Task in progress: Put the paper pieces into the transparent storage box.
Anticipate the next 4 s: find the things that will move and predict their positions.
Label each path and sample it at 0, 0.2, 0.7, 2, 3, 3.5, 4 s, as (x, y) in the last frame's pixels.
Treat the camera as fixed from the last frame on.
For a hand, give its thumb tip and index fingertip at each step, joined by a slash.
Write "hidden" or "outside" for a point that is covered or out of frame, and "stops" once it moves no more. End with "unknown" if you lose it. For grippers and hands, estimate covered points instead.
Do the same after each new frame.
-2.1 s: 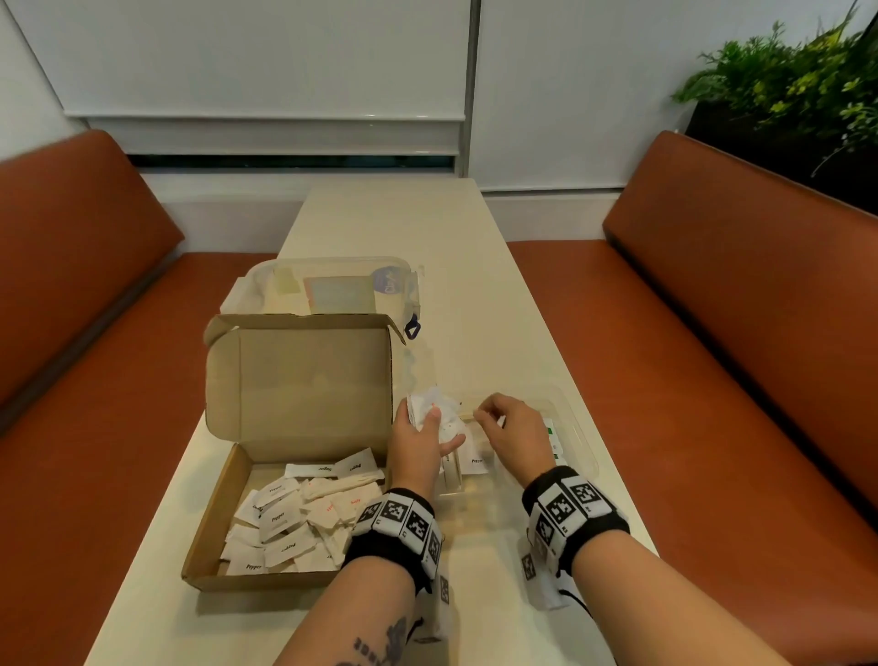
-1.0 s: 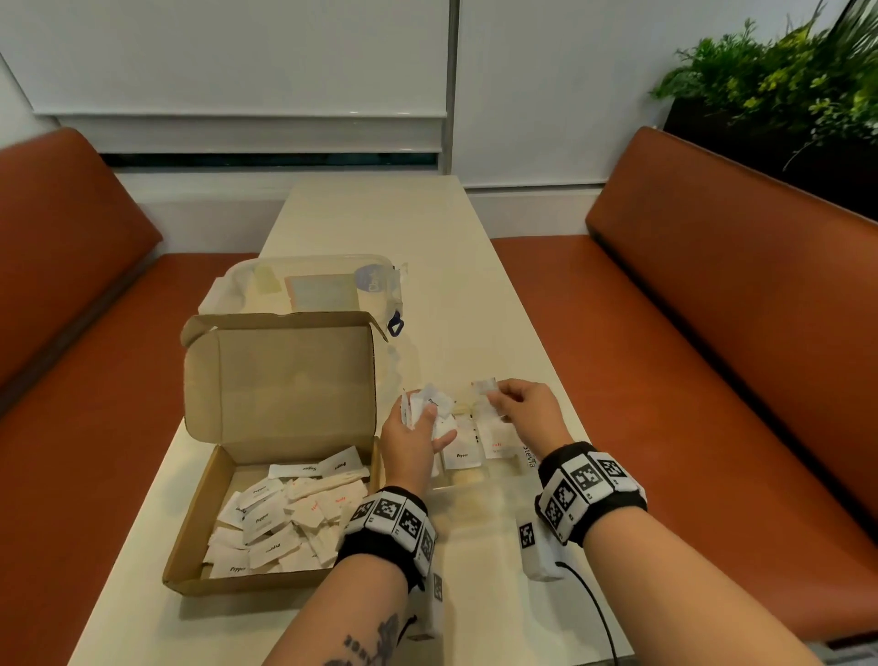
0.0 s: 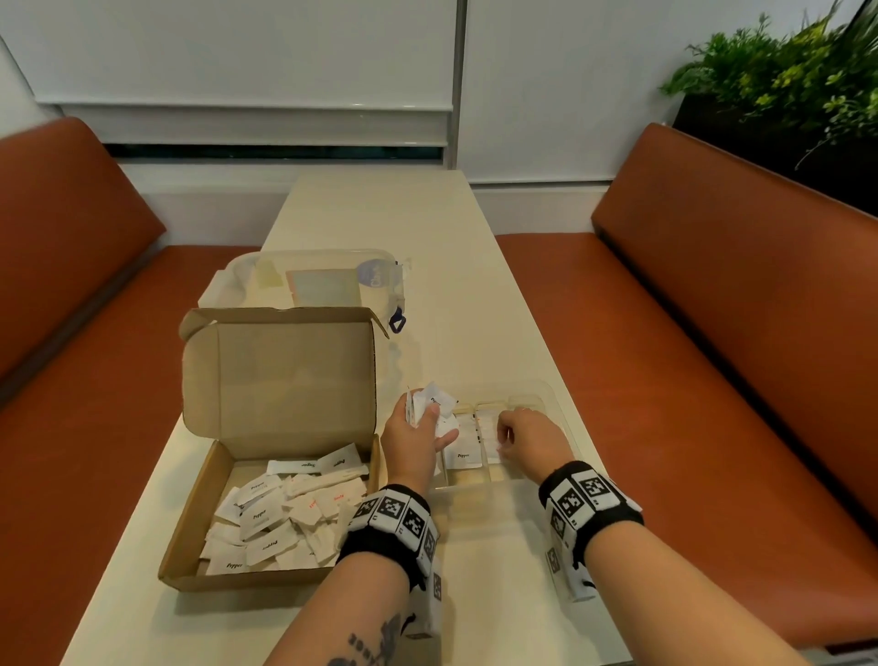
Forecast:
white paper packet: hidden hidden hidden hidden hidden (461, 414) (500, 433)
left hand: (432, 403)/(427, 387) (432, 404)/(425, 388) (436, 403)/(427, 388) (423, 407)/(408, 381) (435, 405)/(437, 392) (449, 408)/(444, 394) (440, 408)/(437, 390)
right hand: (510, 441)/(502, 442) (502, 440)/(504, 438) (452, 394)/(456, 399) (458, 451)/(460, 442) (459, 407)/(462, 409) (462, 417)/(470, 413) (517, 423)/(513, 429)

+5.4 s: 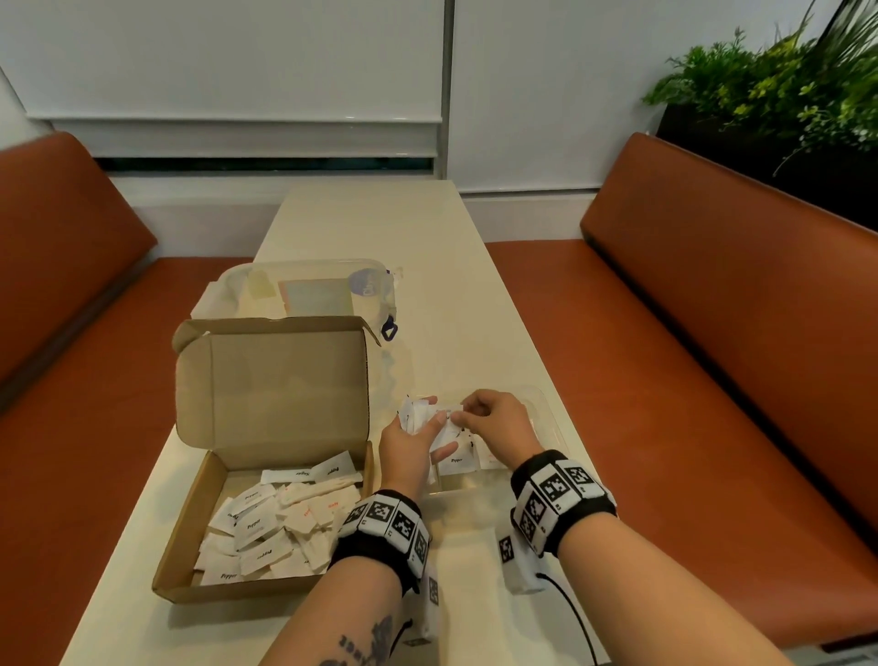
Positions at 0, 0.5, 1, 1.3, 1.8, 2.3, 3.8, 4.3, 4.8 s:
bunch of white paper packets: (424, 419) (424, 418) (411, 415) (412, 416) (413, 416) (414, 417) (408, 403) (402, 404) (399, 410)
white pepper packet: hidden (450, 429) (455, 450) (449, 457) (448, 461) (456, 458) stops
narrow white paper packet: hidden hidden hidden hidden hidden hidden (458, 394) (435, 404) (430, 449)
left hand: (443, 413)/(437, 398) (445, 411)/(441, 400) (417, 404)/(405, 389) (418, 405)/(409, 394) (420, 402)/(419, 402) (424, 403)/(426, 407) (427, 395)/(420, 387) (408, 394)/(408, 382) (398, 398)/(387, 383)
right hand: (452, 414)/(461, 415) (450, 407)/(454, 392) (456, 442)/(452, 446) (454, 447)/(451, 443) (453, 455)/(453, 450) (453, 453)/(452, 448) (464, 397)/(455, 390) (448, 412)/(447, 406) (443, 443)/(443, 442)

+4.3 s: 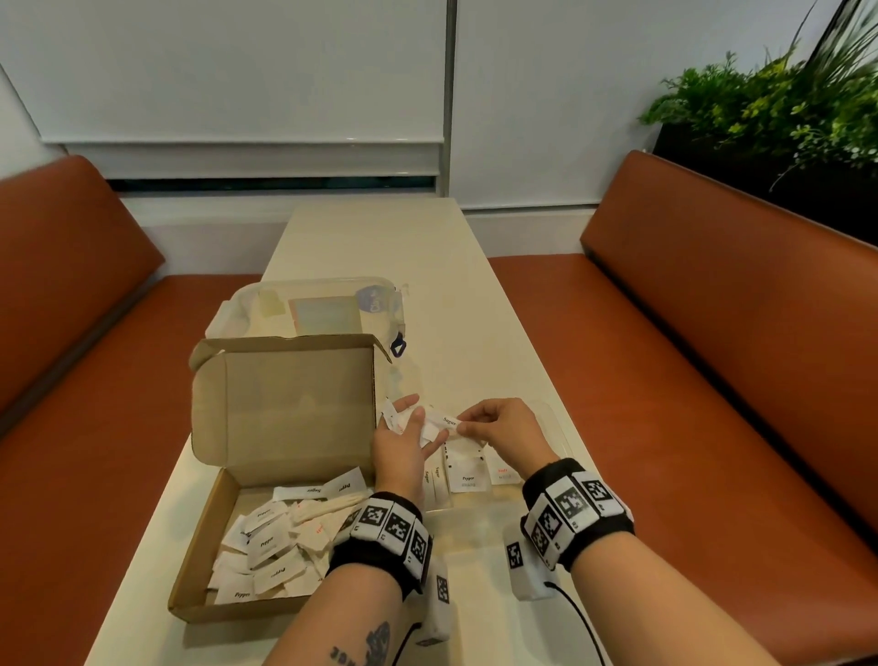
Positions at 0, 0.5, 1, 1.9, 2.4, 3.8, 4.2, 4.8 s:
bunch of white paper packets: (413, 420) (409, 426) (408, 429) (445, 435) (445, 440) (431, 437) stops
narrow white paper packet: (446, 420) (441, 465) hidden hidden hidden hidden hidden hidden
white paper packet: hidden hidden hidden hidden (468, 447) (496, 450) (492, 453) (492, 458)
left hand: (418, 410)/(418, 398) (408, 414)/(397, 399) (406, 417)/(398, 404) (444, 417)/(458, 412) (471, 438)/(465, 426) (444, 423)/(446, 420) (437, 421)/(450, 423) (435, 419)/(453, 424)
right hand: (459, 428)/(457, 421) (454, 459)/(454, 458) (442, 460)/(434, 457) (462, 437)/(473, 436) (478, 432)/(479, 433) (501, 450)/(501, 447) (499, 463)/(503, 458) (514, 464)/(506, 467)

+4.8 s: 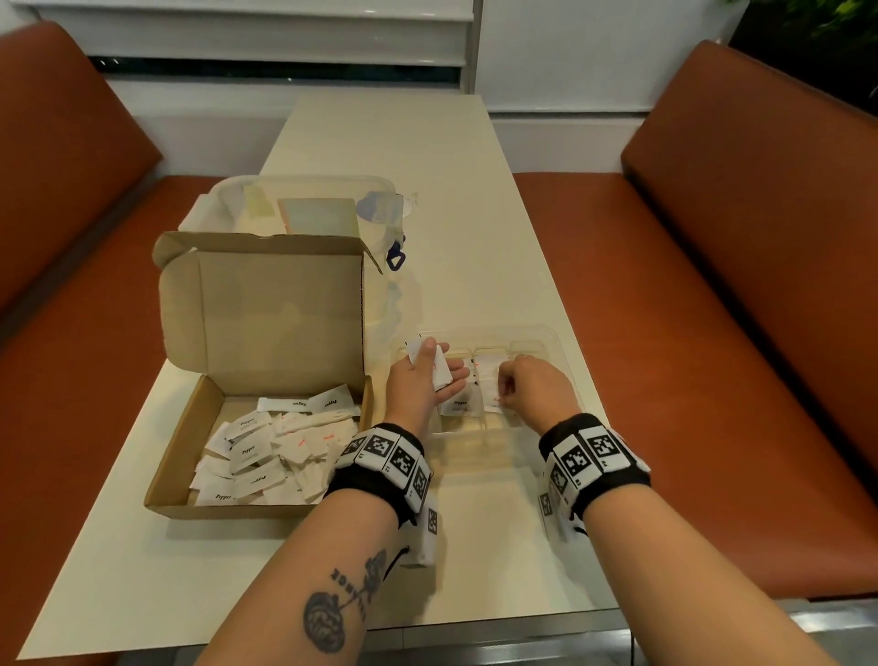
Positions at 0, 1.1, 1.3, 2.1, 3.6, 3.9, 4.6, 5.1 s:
bunch of white paper packets: (429, 361) (430, 353) (419, 355) (420, 357) (425, 340) (418, 350) (424, 353) (447, 365)
white paper packet: hidden (478, 364) (490, 372) (489, 384) (499, 396) hidden hidden hidden
white paper packet: hidden hidden hidden hidden (474, 359) (494, 391) (490, 387) (499, 398)
left hand: (429, 339)/(449, 346) (458, 367)/(463, 360) (430, 335)/(445, 343) (423, 332)/(444, 341) (445, 335)/(459, 346) (420, 328)/(450, 345) (427, 330)/(457, 357) (433, 319)/(464, 391)
right hand: (513, 393)/(503, 395) (481, 359)/(483, 333) (498, 365)/(500, 365) (505, 393)/(508, 393) (484, 354)/(481, 351) (496, 383)/(504, 382) (501, 391)/(499, 386) (462, 333)/(459, 310)

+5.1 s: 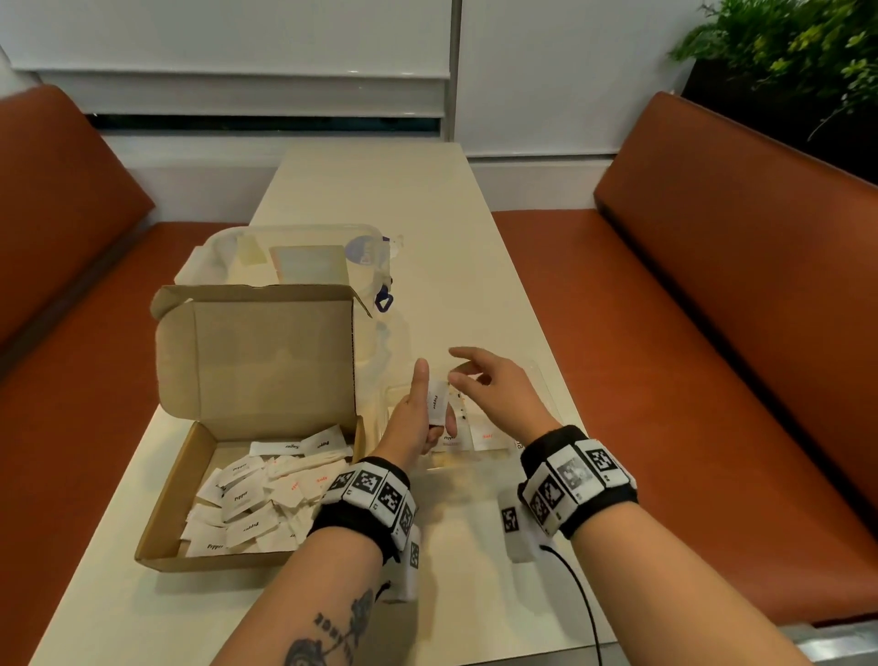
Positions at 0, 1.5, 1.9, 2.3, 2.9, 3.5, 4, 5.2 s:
bunch of white paper packets: hidden hidden hidden hidden hidden (232, 439) (342, 386) (409, 389)
left hand: (421, 358)/(453, 427) (388, 427)/(410, 366) (386, 373)/(411, 366) (251, 508)/(246, 447) (254, 501)/(256, 480) (239, 426)/(227, 400) (344, 382)/(348, 375) (412, 383)/(402, 369)
right hand: (449, 371)/(446, 349) (453, 430)/(453, 427) (396, 382)/(400, 385) (291, 481)/(292, 474) (304, 486)/(302, 474) (297, 478)/(297, 469) (352, 410)/(352, 407) (456, 422)/(461, 424)

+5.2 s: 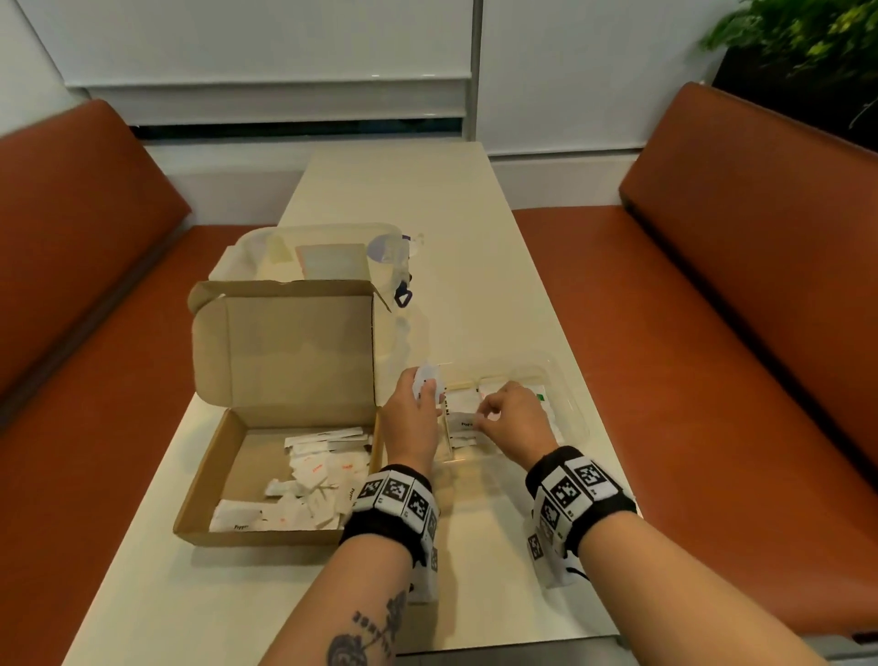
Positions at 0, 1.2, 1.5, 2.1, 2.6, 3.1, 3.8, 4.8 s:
bunch of white paper packets: (427, 382) (434, 387) (442, 391) (430, 387) (431, 387) (434, 388) (449, 393) (485, 385)
white pepper packet: hidden hidden (451, 396) (467, 415) (461, 425) (459, 423) (472, 432) hidden
white packet with orange print: hidden hidden hidden hidden hidden hidden (462, 395) (511, 388)
left hand: (429, 376)/(420, 362) (438, 384)/(435, 372) (453, 388)/(439, 374) (423, 379)/(424, 367) (423, 380)/(427, 370) (426, 381)/(432, 369) (436, 390)/(452, 381) (498, 390)/(499, 379)
right hand: (472, 415)/(478, 417) (467, 424)/(474, 417) (462, 384)/(463, 386) (488, 402)/(479, 404) (479, 416)/(471, 417) (480, 419)/(469, 424) (473, 388)/(475, 388) (532, 378)/(524, 371)

